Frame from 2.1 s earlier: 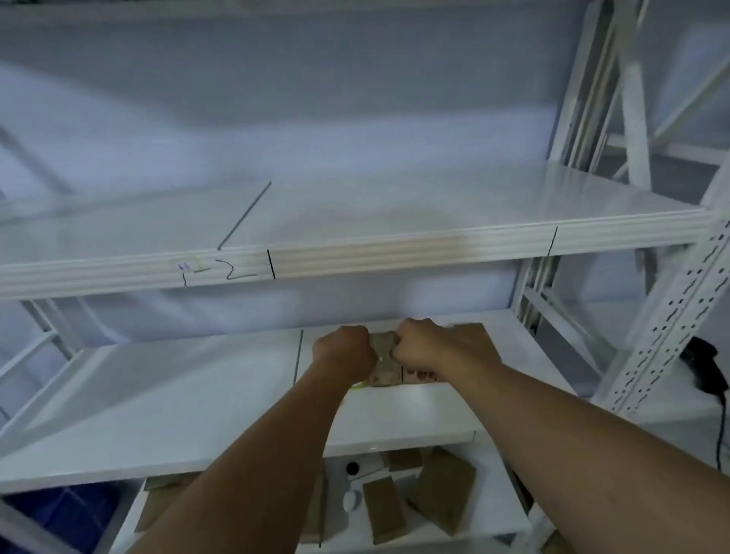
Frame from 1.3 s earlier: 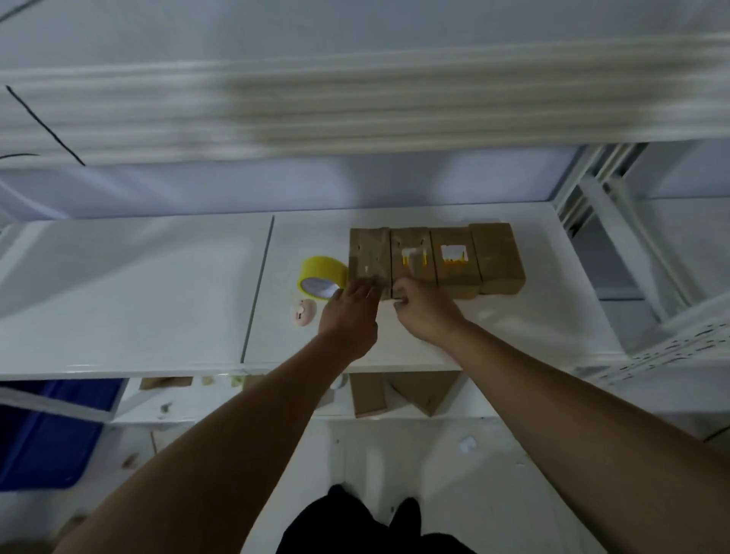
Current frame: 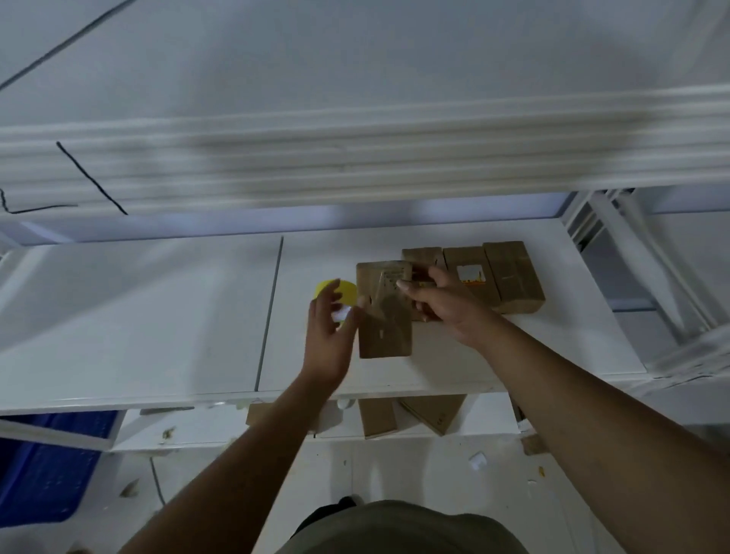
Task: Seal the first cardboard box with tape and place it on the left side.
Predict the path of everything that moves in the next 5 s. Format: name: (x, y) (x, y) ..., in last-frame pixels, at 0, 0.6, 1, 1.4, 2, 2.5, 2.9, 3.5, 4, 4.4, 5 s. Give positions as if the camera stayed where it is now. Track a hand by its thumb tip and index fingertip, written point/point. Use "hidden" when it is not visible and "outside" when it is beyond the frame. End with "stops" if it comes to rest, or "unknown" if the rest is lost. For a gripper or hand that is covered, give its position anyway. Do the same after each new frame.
plain brown cardboard box with label underneath: (384, 310) (362, 331) (363, 343) (381, 346) (375, 335) stops
yellow tape roll: (339, 298) (339, 298) (339, 298) (339, 298) (336, 298) (335, 297) (335, 286) (350, 285) (355, 277) (353, 271) (355, 270)
left hand: (361, 299)/(350, 285) (343, 304)/(359, 305) (347, 317)/(362, 321) (321, 310)/(314, 297) (330, 301)/(320, 283) (320, 300)/(315, 283) (323, 299)/(320, 276) (332, 300)/(336, 301) (317, 293)/(322, 298) (305, 286)/(314, 284) (303, 299)/(318, 285)
right hand: (397, 285)/(400, 271) (367, 326)/(372, 299) (368, 339)/(377, 313) (387, 337)/(398, 326) (379, 324)/(392, 320) (367, 309)/(383, 279) (324, 297)/(328, 275) (340, 294)/(337, 263) (339, 288)/(347, 255) (352, 279)/(347, 248) (351, 280)/(349, 251)

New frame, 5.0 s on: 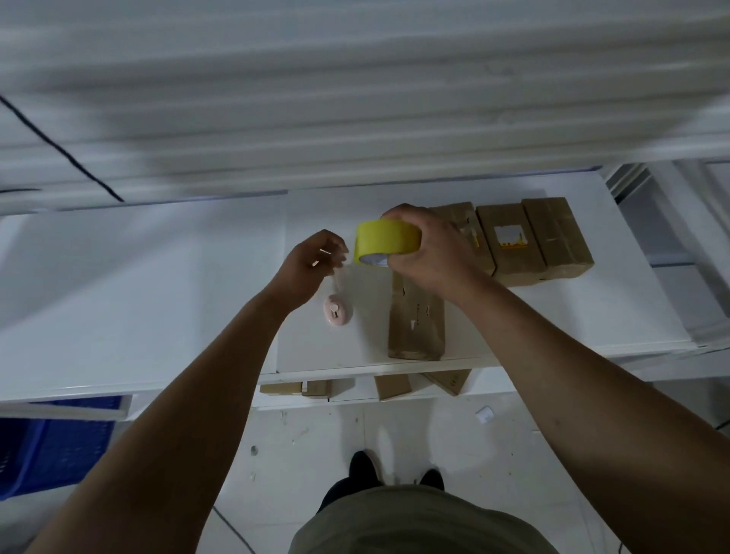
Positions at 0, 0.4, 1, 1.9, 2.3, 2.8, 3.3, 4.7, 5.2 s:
yellow tape roll: (387, 242) (383, 241) (367, 236) (367, 233) (356, 237) (351, 238) (431, 242) (515, 321) (504, 311)
left hand: (323, 273)/(340, 258) (300, 294)/(316, 260) (307, 307)/(308, 276) (335, 321)/(323, 324) (342, 301)/(322, 291) (312, 291)/(314, 294) (323, 294)/(321, 274) (366, 296)/(364, 296) (369, 294)/(371, 297)
right hand: (386, 256)/(381, 220) (382, 250)/(378, 220) (367, 247)/(370, 212) (364, 230)/(366, 201) (343, 234)/(366, 232) (345, 231)/(363, 227) (418, 239)/(423, 218) (474, 291)/(535, 304) (462, 289)/(514, 294)

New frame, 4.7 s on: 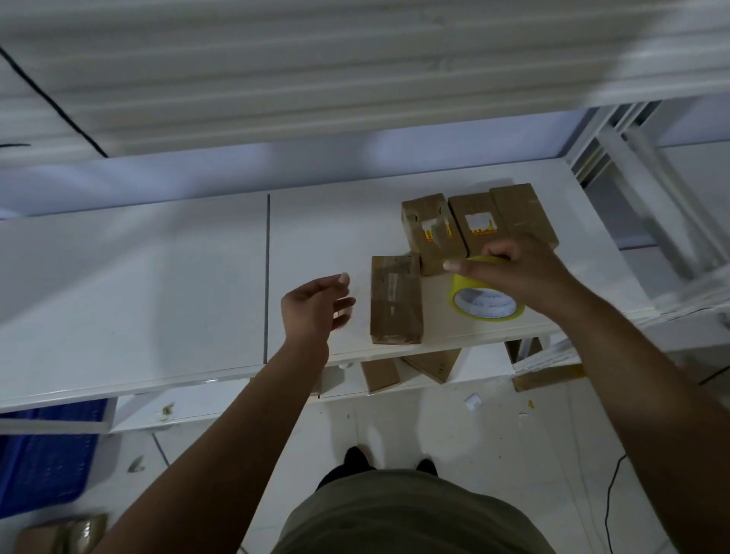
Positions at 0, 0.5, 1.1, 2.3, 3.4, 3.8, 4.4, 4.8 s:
plain brown cardboard box with label underneath: (396, 299) (396, 299) (406, 301) (311, 283) (280, 289) stops
yellow tape roll: (487, 290) (483, 277) (472, 290) (445, 305) (302, 278) stops
small pink box cutter: hidden hidden hidden hidden hidden (331, 322) (309, 294) (321, 289)
left hand: (347, 281)/(345, 281) (351, 282)/(353, 284) (369, 290)/(369, 293) (286, 270)/(298, 286) (260, 274)/(263, 290) stops
right hand: (449, 267)/(505, 275) (439, 269)/(488, 270) (426, 290)/(459, 301) (390, 277)/(412, 277) (326, 308)/(340, 316) (328, 316)/(344, 318) (300, 290)/(304, 292) (311, 284)/(313, 288)

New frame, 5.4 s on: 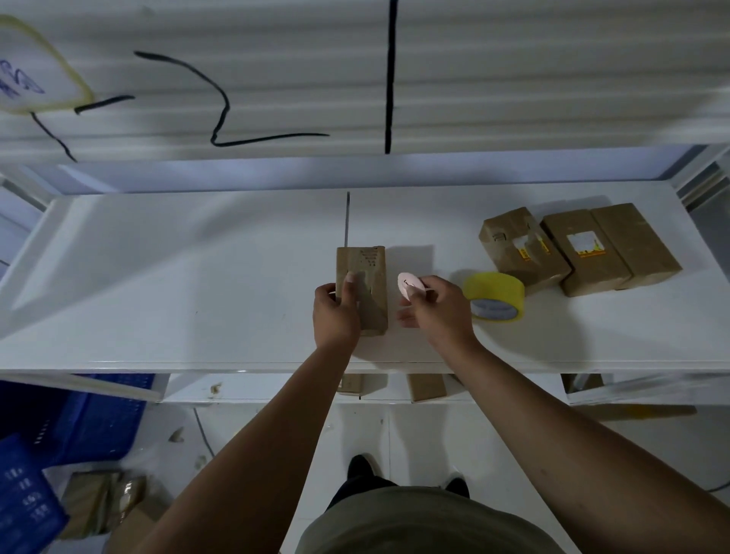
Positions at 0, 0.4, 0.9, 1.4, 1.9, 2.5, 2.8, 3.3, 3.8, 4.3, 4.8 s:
plain brown cardboard box with label underneath: (364, 290) (364, 290) (364, 289) (352, 287) (367, 280) (373, 291) (374, 298) (369, 299) (377, 291) (375, 292) (378, 281)
yellow tape roll: (494, 297) (494, 297) (494, 297) (494, 297) (494, 297) (494, 297) (494, 297) (434, 289) (437, 288) (435, 265) (477, 250)
small pink box cutter: (411, 287) (409, 293) (400, 304) (411, 316) hidden hidden hidden (420, 326) stops
left hand: (347, 274)/(340, 288) (348, 274)/(341, 286) (347, 275)/(342, 287) (331, 273)/(335, 288) (327, 269)/(352, 268) (358, 267)/(370, 287) (358, 273)/(375, 287) (351, 296)/(348, 292) (364, 293)/(346, 288) (369, 297)/(352, 298) (360, 285)/(352, 302)
right hand: (414, 291)/(407, 287) (408, 287)/(415, 303) (398, 309)/(408, 318) (407, 314)/(427, 321) (399, 251)/(377, 266) (368, 280)/(380, 274) (370, 287)/(375, 284) (429, 275)/(433, 290) (419, 274)/(445, 282) (428, 248)/(455, 245) (464, 222)/(492, 222)

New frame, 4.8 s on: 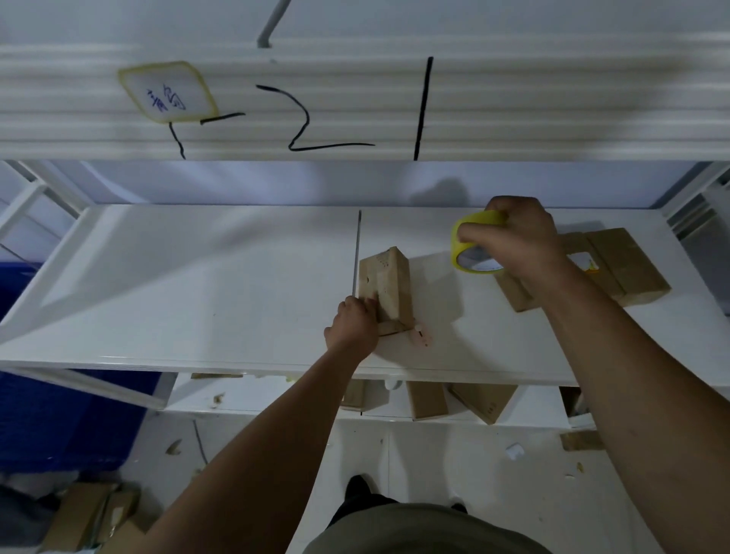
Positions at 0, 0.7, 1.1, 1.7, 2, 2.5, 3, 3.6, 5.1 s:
plain brown cardboard box with label underneath: (387, 291) (394, 292) (394, 292) (394, 292) (394, 292) (394, 292) (394, 292) (394, 292) (387, 274)
yellow tape roll: (480, 242) (507, 267) (503, 256) (501, 269) (485, 275) (465, 279) (451, 273) (446, 275) (453, 283)
left hand: (370, 293)/(361, 310) (400, 283)/(404, 295) (434, 281)/(449, 294) (421, 296)/(423, 292) (408, 319)/(402, 295) (382, 301)/(377, 292) (356, 273)/(359, 270) (364, 286)/(363, 284) (368, 259)/(382, 271)
right hand: (468, 234)/(493, 236) (486, 249)/(509, 260) (487, 234)/(511, 240) (487, 249)/(493, 262) (475, 259)/(498, 268) (455, 272)/(467, 277) (437, 266)/(472, 273) (419, 268)/(459, 273) (420, 265)/(444, 282)

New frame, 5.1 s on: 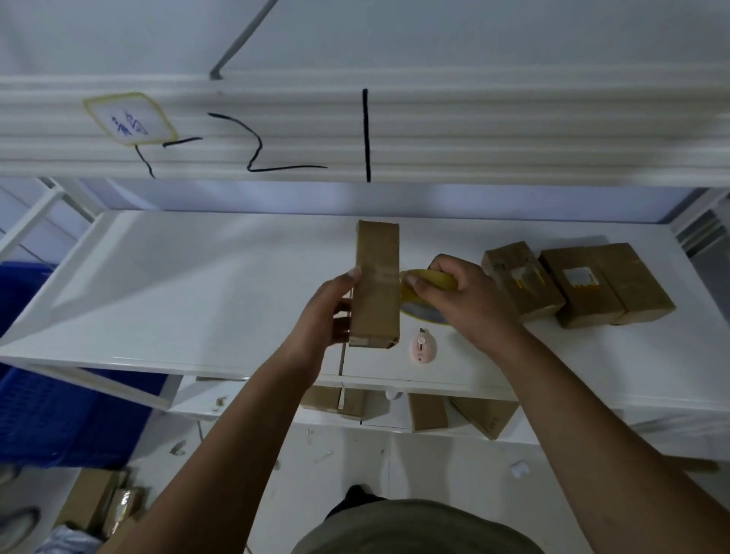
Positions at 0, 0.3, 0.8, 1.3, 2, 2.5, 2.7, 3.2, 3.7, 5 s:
plain brown cardboard box with label underneath: (375, 284) (362, 289) (352, 308) (326, 304) (371, 318) (352, 316) (364, 314) (358, 300) (371, 287) (374, 297)
yellow tape roll: (428, 297) (421, 295) (433, 329) (413, 317) (434, 332) (456, 326) (448, 326) (434, 318) (457, 288) (464, 301)
small pink box cutter: (423, 347) (423, 347) (423, 347) (423, 347) (423, 347) (423, 347) (423, 347) (423, 347) (423, 347) (415, 300)
left hand: (353, 269)/(371, 281) (346, 266)/(370, 276) (322, 286)/(371, 288) (300, 283)/(335, 287) (354, 282)/(382, 304) (338, 295)/(351, 300) (343, 302)/(374, 306) (353, 290)/(372, 293) (364, 271)/(367, 282) (365, 282)/(368, 292)
right hand: (407, 276)/(431, 294) (421, 271)/(432, 292) (398, 308)/(444, 329) (434, 296)/(457, 324) (399, 311)/(437, 328) (417, 309)/(471, 322) (411, 305)/(465, 311) (423, 297)/(448, 311) (440, 283)/(461, 288) (408, 300)/(417, 315)

